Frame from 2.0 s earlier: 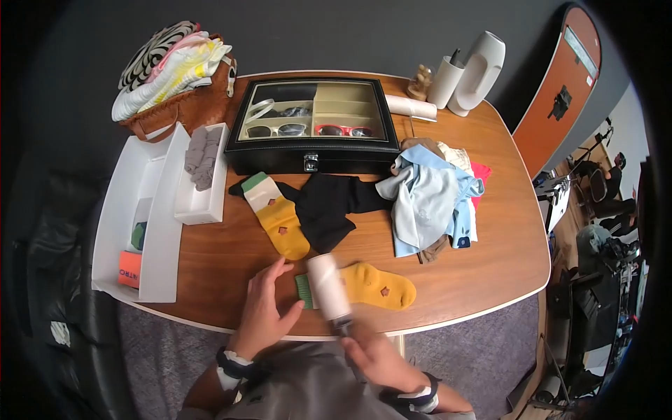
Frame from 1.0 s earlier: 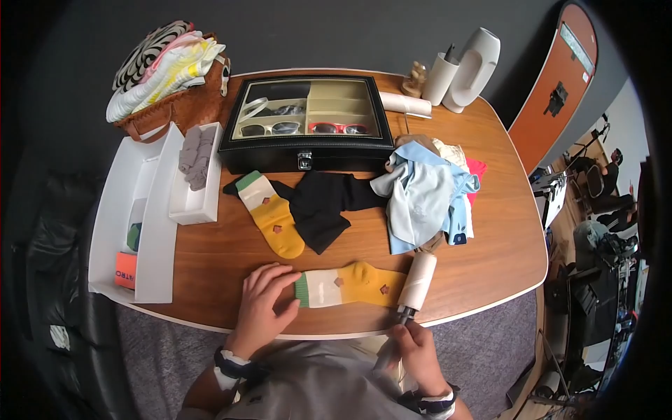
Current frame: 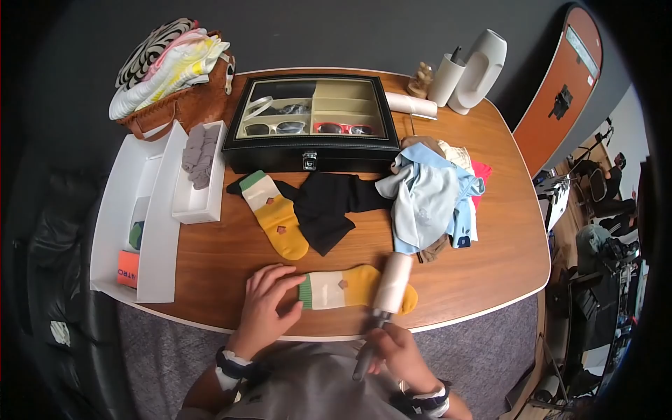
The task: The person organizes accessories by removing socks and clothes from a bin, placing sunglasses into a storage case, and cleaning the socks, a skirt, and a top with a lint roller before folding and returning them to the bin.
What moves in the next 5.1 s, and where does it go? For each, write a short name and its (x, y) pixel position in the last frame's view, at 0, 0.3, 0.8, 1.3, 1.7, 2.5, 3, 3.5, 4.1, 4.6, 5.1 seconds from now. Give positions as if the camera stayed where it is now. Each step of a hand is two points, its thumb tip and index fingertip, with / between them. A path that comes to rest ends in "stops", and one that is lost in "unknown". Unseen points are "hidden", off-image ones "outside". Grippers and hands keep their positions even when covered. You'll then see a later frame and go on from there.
white lint roller with dark handle: (388, 297) (421, 293) (479, 253) (479, 253) (479, 253) (479, 253) (479, 253) (479, 253) (479, 253) (479, 254) (304, 302)
yellow sock with green cuff: (355, 287) (355, 287) (355, 287) (361, 285) (348, 289) (218, 257) stops
yellow sock with green cuff: (275, 215) (275, 215) (275, 215) (275, 215) (275, 215) (264, 202) (282, 224) (337, 301) (349, 283) stops
right hand: (374, 330)/(368, 341) (409, 321)/(398, 330) (473, 268)/(465, 278) (411, 316)/(413, 302) (405, 307)/(407, 296) (287, 253)/(280, 242) (308, 212)/(298, 202) (383, 263)/(375, 249) (433, 269)/(439, 263) (463, 273)/(460, 277) (313, 341)/(317, 343)

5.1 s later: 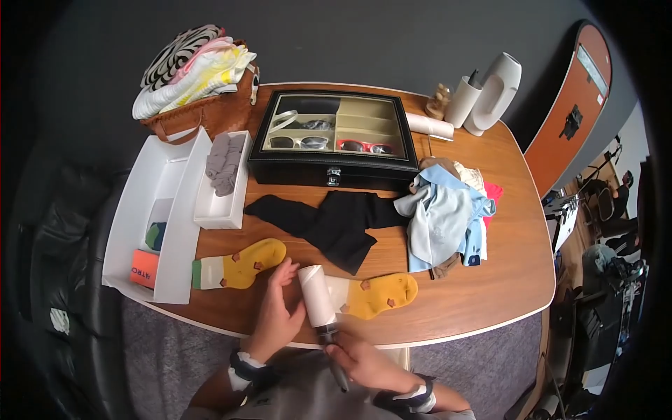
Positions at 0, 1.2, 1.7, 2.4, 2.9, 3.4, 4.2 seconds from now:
white lint roller with dark handle: (321, 311) (359, 306) (341, 309) (427, 302) (326, 310) (379, 301) (494, 267)
right hand: (328, 348)/(331, 351) (359, 345)/(358, 352) (344, 345)/(346, 351) (414, 332)/(405, 341) (337, 346)/(337, 348) (375, 337)/(372, 345) (483, 285)/(473, 293)

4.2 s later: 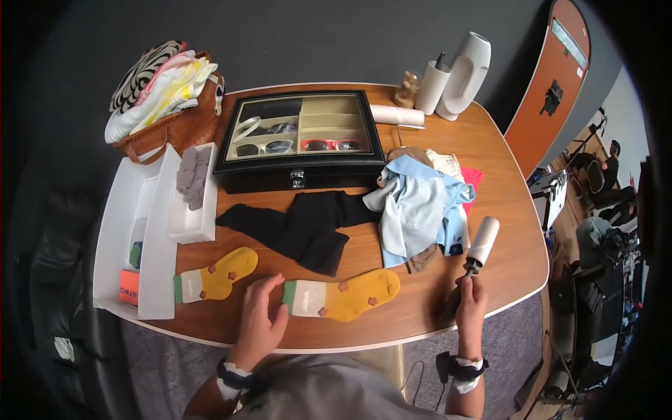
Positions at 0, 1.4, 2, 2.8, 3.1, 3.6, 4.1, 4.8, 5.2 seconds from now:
white lint roller with dark handle: (477, 255) (471, 248) (471, 248) (320, 314) (319, 320) (384, 309) (398, 305) (330, 312) (396, 303)
left hand: (285, 307)/(279, 278) (275, 315)/(285, 307) (299, 316)/(299, 298) (293, 313)/(274, 274) (292, 313)/(282, 277) (293, 314)/(298, 300) (296, 313)/(294, 289) (295, 316)/(295, 282) (294, 315)/(292, 282)
right hand: (467, 275)/(457, 284) (409, 310)/(399, 297) (446, 282)/(452, 281) (341, 360)/(347, 352) (333, 362)/(337, 354) (370, 349)/(372, 351) (380, 347)/(381, 347) (336, 354)/(342, 348) (383, 342)/(384, 347)

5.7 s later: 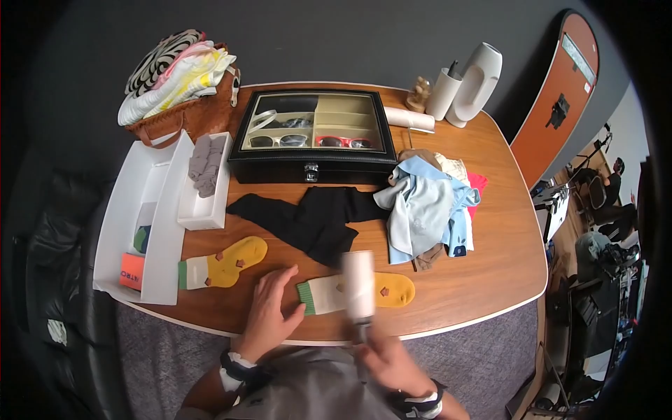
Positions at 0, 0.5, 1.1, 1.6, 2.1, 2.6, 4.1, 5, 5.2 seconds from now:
white lint roller with dark handle: (360, 300) (341, 302) (417, 297) (319, 307) (360, 300) (417, 295) (470, 257) stops
yellow sock with green cuff: (223, 268) (223, 268) (223, 268) (223, 268) (223, 268) (223, 268) (223, 268) (223, 267) (245, 276)
yellow sock with green cuff: (345, 291) (345, 291) (345, 291) (345, 291) (345, 291) (345, 291) (280, 297) (211, 265) (228, 275)
left hand: (300, 307)/(294, 267) (301, 306)/(291, 265) (300, 306)/(294, 268) (300, 307)/(287, 264) (300, 306)/(295, 268) (300, 306)/(297, 270) (232, 283)/(232, 273) (196, 273)/(193, 256) (209, 276)/(205, 264)
right hand: (360, 345)/(363, 340) (346, 344)/(352, 339) (400, 336)/(397, 339) (337, 353)/(340, 347) (358, 344)/(361, 342) (406, 333)/(402, 337) (356, 284)/(351, 278) (248, 246)/(253, 238) (271, 260)/(278, 254)

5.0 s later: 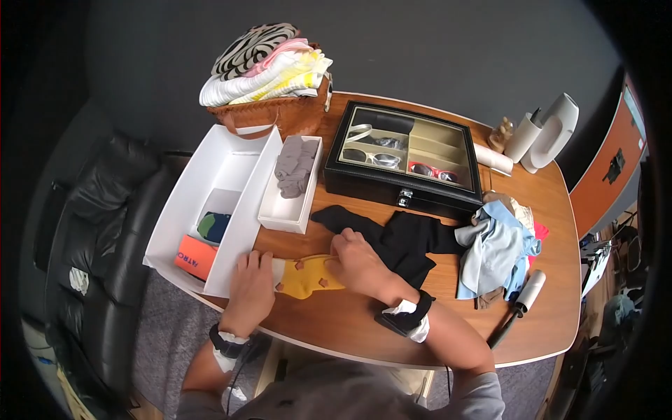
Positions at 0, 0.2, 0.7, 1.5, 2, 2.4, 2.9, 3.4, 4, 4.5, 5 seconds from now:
yellow sock with green cuff: (299, 274) (322, 288) (381, 318) (378, 317) (399, 302) (373, 316) (310, 305) (200, 215) (204, 225) (221, 225) (212, 222)
yellow sock with green cuff: (301, 276) (323, 291) (383, 323) (380, 321) (403, 300) (373, 319) (310, 309) (199, 213) (203, 223) (221, 223) (212, 220)
left hand: (270, 275)/(269, 257) (284, 281)/(282, 268) (334, 302)/(329, 297) (338, 307)/(326, 296) (363, 316)/(362, 294) (356, 321)/(358, 299) (290, 305)/(279, 261) (185, 209)/(190, 194) (205, 220)/(208, 207) (212, 238)/(214, 228) (321, 321)/(331, 290)
right hand: (331, 259)/(337, 251) (355, 277)/(362, 273) (422, 315)/(428, 307) (417, 323)/(426, 311) (381, 331)/(391, 307) (396, 314)/(402, 294) (321, 309)/(321, 277) (204, 209)/(213, 201) (212, 229)/(213, 228) (236, 272)/(226, 256) (404, 342)/(405, 328)

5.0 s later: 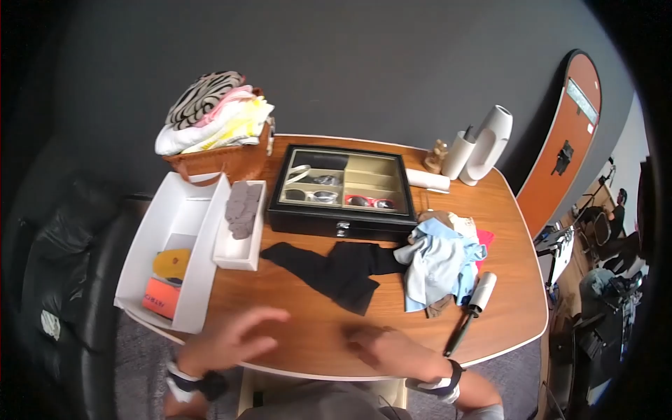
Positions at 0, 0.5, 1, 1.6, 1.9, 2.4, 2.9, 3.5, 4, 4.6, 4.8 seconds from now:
white lint roller with dark handle: (477, 306) (477, 306) (477, 306) (477, 306) (477, 306) (477, 306) (477, 306) (477, 306) (478, 301) (419, 317) (316, 337)
long black fabric sleeve: (322, 273) (322, 273) (320, 275) (345, 314) (347, 328) (325, 322) (351, 325) (355, 327) stops
long black fabric sleeve: (365, 258) (365, 258) (365, 258) (373, 269) (373, 271) (365, 266) (362, 259) stops
left hand: (274, 340)/(280, 313) (329, 348)/(326, 322) (329, 346)/(323, 320) (323, 322)/(316, 316) (320, 338)/(320, 330) (321, 333)/(325, 325) (284, 347)/(284, 341) (294, 336)/(298, 320) (284, 331)/(287, 319) (266, 320)/(262, 304) (260, 319)/(254, 300)
right hand: (358, 355)/(358, 343) (432, 297)/(433, 288) (367, 305)/(359, 290) (379, 289)/(378, 288) (391, 302)/(395, 296) (367, 307)/(362, 279) (424, 306)/(426, 278) (416, 341)/(420, 324) (465, 325)/(469, 325) (392, 354)/(395, 352) (312, 382)/(317, 376)

